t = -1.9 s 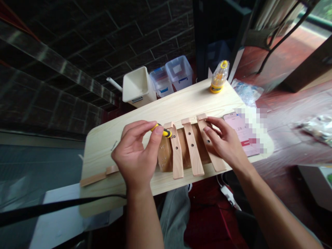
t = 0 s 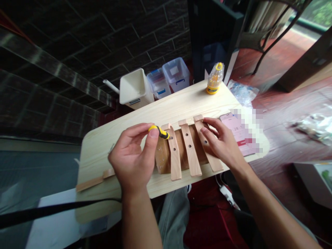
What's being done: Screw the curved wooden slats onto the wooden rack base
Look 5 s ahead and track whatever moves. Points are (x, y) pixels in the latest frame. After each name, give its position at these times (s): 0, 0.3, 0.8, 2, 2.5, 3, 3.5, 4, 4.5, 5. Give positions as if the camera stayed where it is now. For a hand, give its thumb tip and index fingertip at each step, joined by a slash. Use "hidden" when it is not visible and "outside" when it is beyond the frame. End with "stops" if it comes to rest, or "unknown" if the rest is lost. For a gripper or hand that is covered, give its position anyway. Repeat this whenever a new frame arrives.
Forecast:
left hand: (158, 129)/(151, 127) (153, 130)/(151, 127) (153, 129)/(146, 128) (161, 131)/(156, 128) (154, 132)/(151, 128) (155, 133)/(152, 130) (159, 132)/(155, 129) (164, 134)/(156, 135) (161, 135)/(154, 136) (157, 134)/(150, 132)

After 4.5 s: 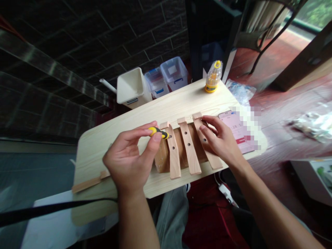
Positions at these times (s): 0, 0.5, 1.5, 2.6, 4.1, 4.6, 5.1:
yellow and black screwdriver: (159, 133) (158, 134) (155, 137) (157, 147) (170, 143) (177, 142) (171, 140)
left hand: (160, 132)/(153, 133) (156, 131)/(149, 130) (165, 138)/(155, 128) (169, 148)/(168, 140) (173, 149)/(167, 139) stops
right hand: (200, 126)/(199, 119) (201, 126)/(199, 119) (156, 140)/(148, 139) (161, 151)/(160, 148) (171, 148)/(169, 141) (174, 145)/(175, 140) (170, 143)/(172, 141)

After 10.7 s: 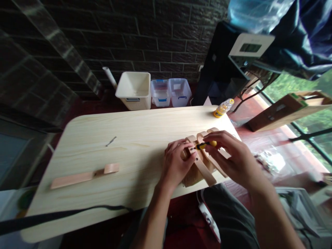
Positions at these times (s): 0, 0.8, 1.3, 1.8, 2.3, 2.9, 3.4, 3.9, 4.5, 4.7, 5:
right hand: (208, 148)/(202, 143) (216, 151)/(209, 143) (216, 153)/(212, 144) (217, 153)/(212, 144) (215, 155)/(213, 143) (216, 156)/(215, 145) (217, 155)/(214, 148) (216, 155)/(217, 149) (217, 154)/(219, 146) (218, 154)/(218, 147) (217, 154)/(217, 149)

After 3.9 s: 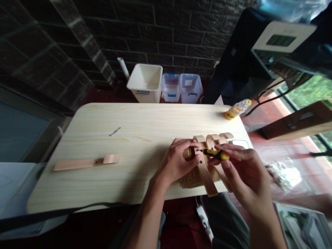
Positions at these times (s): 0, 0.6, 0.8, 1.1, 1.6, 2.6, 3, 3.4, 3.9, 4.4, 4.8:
yellow and black screwdriver: (216, 154) (217, 153) (216, 153) (216, 153) (218, 154) (219, 152) (220, 152) (222, 152) (221, 151) (220, 149) (213, 142)
left hand: (197, 155)/(201, 148) (197, 156)/(201, 149) (197, 155)/(201, 149) (197, 155)/(201, 149) (197, 154)/(201, 148) (197, 154)/(200, 149) (197, 155)/(200, 149) (198, 154)/(200, 148) (196, 143)/(195, 138) (219, 153)/(212, 142) (213, 147)/(210, 138)
right hand: (223, 163)/(225, 157) (225, 162)/(229, 154) (226, 163)/(227, 155) (224, 163)/(225, 157) (225, 165)/(227, 157) (226, 165)/(226, 153) (225, 165)/(227, 151) (227, 164)/(231, 150) (229, 163)/(226, 147) (254, 174)/(228, 144) (265, 144)/(247, 138)

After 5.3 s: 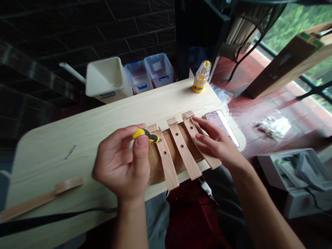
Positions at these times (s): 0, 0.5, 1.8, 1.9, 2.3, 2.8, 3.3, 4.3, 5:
yellow and black screwdriver: (146, 136) (151, 134) (152, 137) (151, 136) (150, 137) (148, 137) (146, 138) (152, 140) (149, 146)
left hand: (148, 136)/(137, 128) (148, 134)/(142, 124) (148, 138)/(145, 132) (148, 138)/(144, 132) (148, 139)/(142, 132) (146, 140)/(143, 132) (147, 142)/(139, 137) (154, 145)/(150, 136) (158, 153)/(156, 143)
right hand: (195, 133)/(192, 119) (194, 137)/(193, 124) (195, 137)/(192, 123) (195, 137)/(192, 123) (194, 136)/(193, 124) (193, 136)/(193, 124) (193, 134)/(191, 122) (162, 152)/(144, 147) (161, 156)/(141, 147)

